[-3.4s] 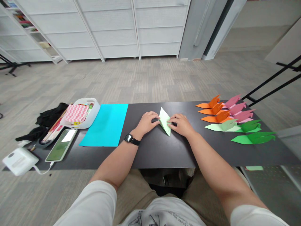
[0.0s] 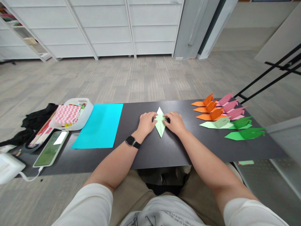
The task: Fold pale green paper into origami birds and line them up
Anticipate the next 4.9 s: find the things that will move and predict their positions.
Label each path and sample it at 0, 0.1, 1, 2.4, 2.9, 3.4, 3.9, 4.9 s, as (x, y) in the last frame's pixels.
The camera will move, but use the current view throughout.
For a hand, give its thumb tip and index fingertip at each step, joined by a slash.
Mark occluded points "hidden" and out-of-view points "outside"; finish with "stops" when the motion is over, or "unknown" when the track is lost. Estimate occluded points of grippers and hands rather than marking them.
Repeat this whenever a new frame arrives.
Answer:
left hand: (156, 121)/(157, 116) (156, 121)/(157, 115) (158, 123)/(159, 123) (155, 122)/(155, 122) (155, 124)/(153, 123) (157, 125)/(157, 125) (159, 129)/(159, 126) (159, 128)/(159, 124)
right hand: (164, 121)/(163, 118) (164, 121)/(163, 118) (164, 124)/(162, 123) (164, 123)/(162, 123) (165, 125)/(162, 123) (165, 120)/(165, 119) (164, 120)/(162, 120) (166, 124)/(167, 124)

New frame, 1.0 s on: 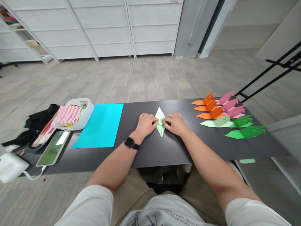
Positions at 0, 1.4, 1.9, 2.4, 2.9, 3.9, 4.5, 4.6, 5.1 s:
left hand: (158, 122)/(159, 123) (155, 122)/(155, 122) (155, 123)/(153, 122) (157, 124)/(157, 124) (159, 128)/(159, 125) (159, 128)/(159, 124) (159, 119)/(157, 121) (158, 118)/(156, 122) (155, 126)/(159, 124)

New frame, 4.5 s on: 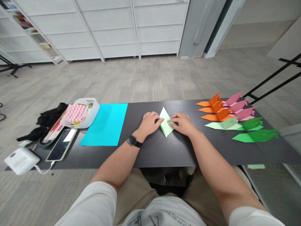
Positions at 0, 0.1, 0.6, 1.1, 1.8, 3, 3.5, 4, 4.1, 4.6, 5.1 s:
left hand: (163, 120)/(161, 122) (162, 118)/(159, 122) (159, 126)/(162, 125) (162, 132)/(163, 129) (161, 131)/(161, 131) (160, 125)/(162, 126) (159, 119)/(160, 119) (156, 122)/(159, 118) (157, 122)/(159, 118) (162, 121)/(160, 118) (163, 121)/(163, 124)
right hand: (170, 124)/(167, 122) (171, 124)/(167, 122) (170, 124)/(167, 122) (170, 124)/(168, 122) (171, 124)/(167, 122) (171, 122)/(167, 121) (170, 122)/(167, 119) (171, 122)/(164, 120) (170, 122)/(164, 121) (171, 121)/(168, 122) (172, 124)/(172, 127)

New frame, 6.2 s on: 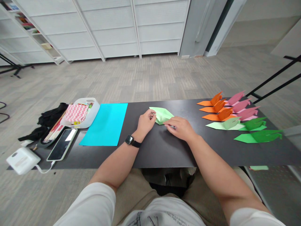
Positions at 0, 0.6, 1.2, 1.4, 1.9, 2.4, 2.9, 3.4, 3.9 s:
left hand: (155, 116)/(155, 115) (162, 124)/(164, 124) (163, 127)/(166, 126) (163, 127)/(166, 125) (163, 126)/(166, 125) (164, 128)/(167, 128) (168, 131)/(170, 131) (167, 129)/(169, 128) (170, 131)/(171, 124)
right hand: (167, 124)/(164, 125) (169, 121)/(172, 126) (170, 120)/(172, 125) (170, 119)/(170, 123) (168, 125)/(168, 124) (169, 123)/(170, 122) (169, 121)/(171, 116) (169, 120)/(173, 108) (171, 120)/(183, 105)

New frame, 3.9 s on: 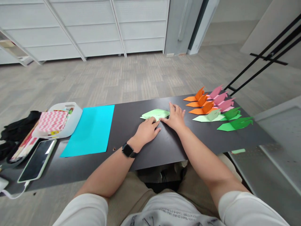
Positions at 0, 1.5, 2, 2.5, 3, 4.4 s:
left hand: (160, 129)/(160, 122) (159, 128)/(159, 122) (154, 126)/(153, 120) (147, 124)/(147, 118) (143, 122)/(142, 117) (151, 124)/(153, 124)
right hand: (161, 118)/(170, 103) (167, 118)/(160, 118) (164, 121)/(156, 121) (165, 121)/(157, 121) (165, 121)/(157, 121) (161, 119)/(157, 119)

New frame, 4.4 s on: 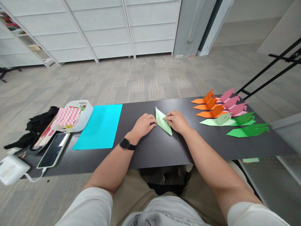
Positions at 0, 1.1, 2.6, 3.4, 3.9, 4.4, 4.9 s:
left hand: (156, 125)/(158, 124) (162, 130)/(166, 124) (163, 133)/(165, 123) (163, 133)/(165, 124) (163, 132)/(165, 123) (163, 133)/(165, 123) (158, 134)/(160, 123)
right hand: (166, 120)/(162, 120) (167, 118)/(164, 114) (174, 113)/(179, 105) (175, 112)/(181, 106) (178, 110)/(181, 105) (168, 114)/(171, 106) (164, 119)/(164, 113)

